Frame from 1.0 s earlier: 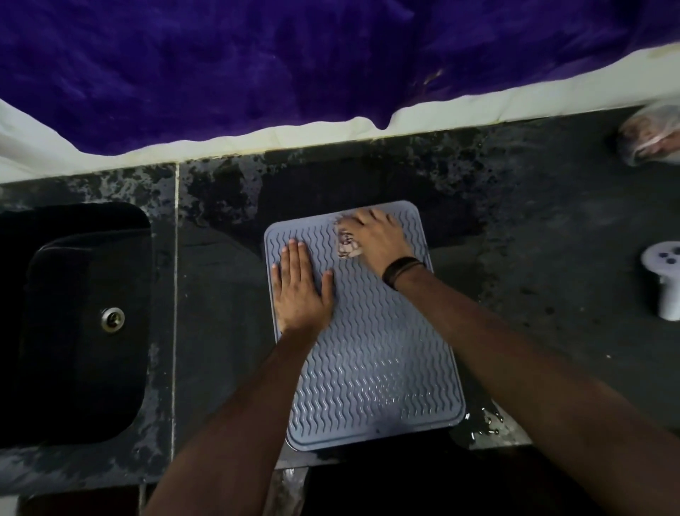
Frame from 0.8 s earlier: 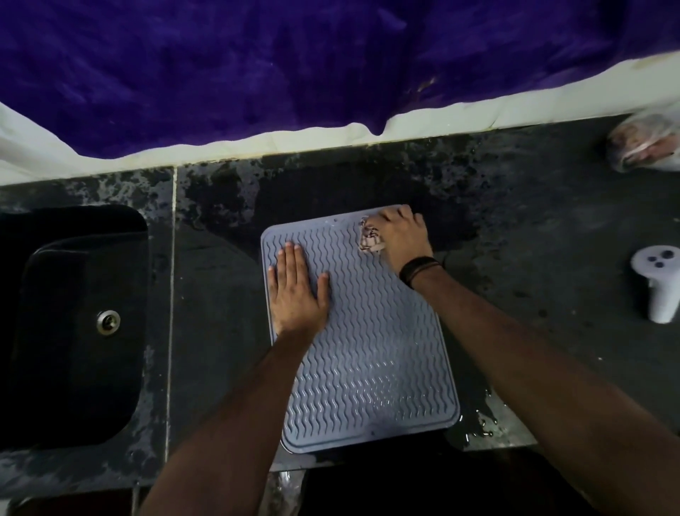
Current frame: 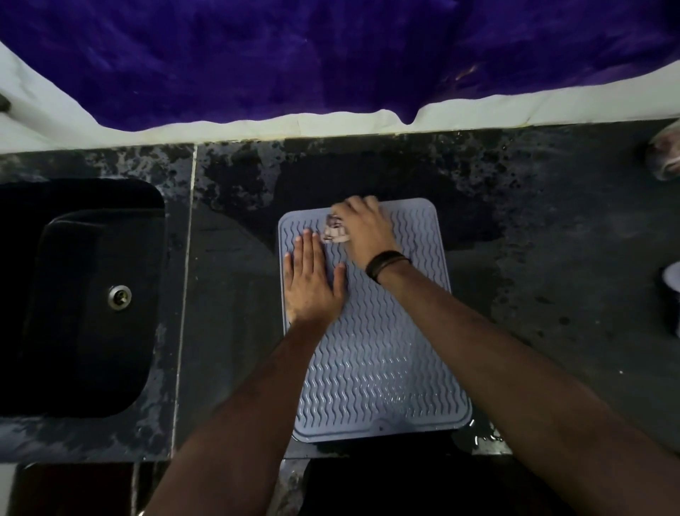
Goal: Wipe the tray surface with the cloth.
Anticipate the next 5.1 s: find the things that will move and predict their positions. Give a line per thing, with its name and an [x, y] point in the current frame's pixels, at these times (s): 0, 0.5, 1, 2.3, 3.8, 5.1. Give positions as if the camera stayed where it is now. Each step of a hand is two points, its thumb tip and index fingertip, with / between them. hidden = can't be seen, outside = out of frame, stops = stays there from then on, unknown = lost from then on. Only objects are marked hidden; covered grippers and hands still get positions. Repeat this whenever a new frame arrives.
small patterned cloth: [338, 229] [423, 218] [347, 235] [414, 213] [399, 388] [331, 285]
left hand: [337, 264]/[310, 237] [336, 263]/[310, 235] [337, 264]/[310, 236] [337, 263]/[309, 235] [357, 302]/[331, 271] [293, 292]/[263, 262]
right hand: [351, 234]/[338, 209] [437, 232]/[429, 204] [358, 230]/[346, 210] [423, 224]/[418, 202] [408, 398]/[393, 362] [339, 291]/[332, 276]

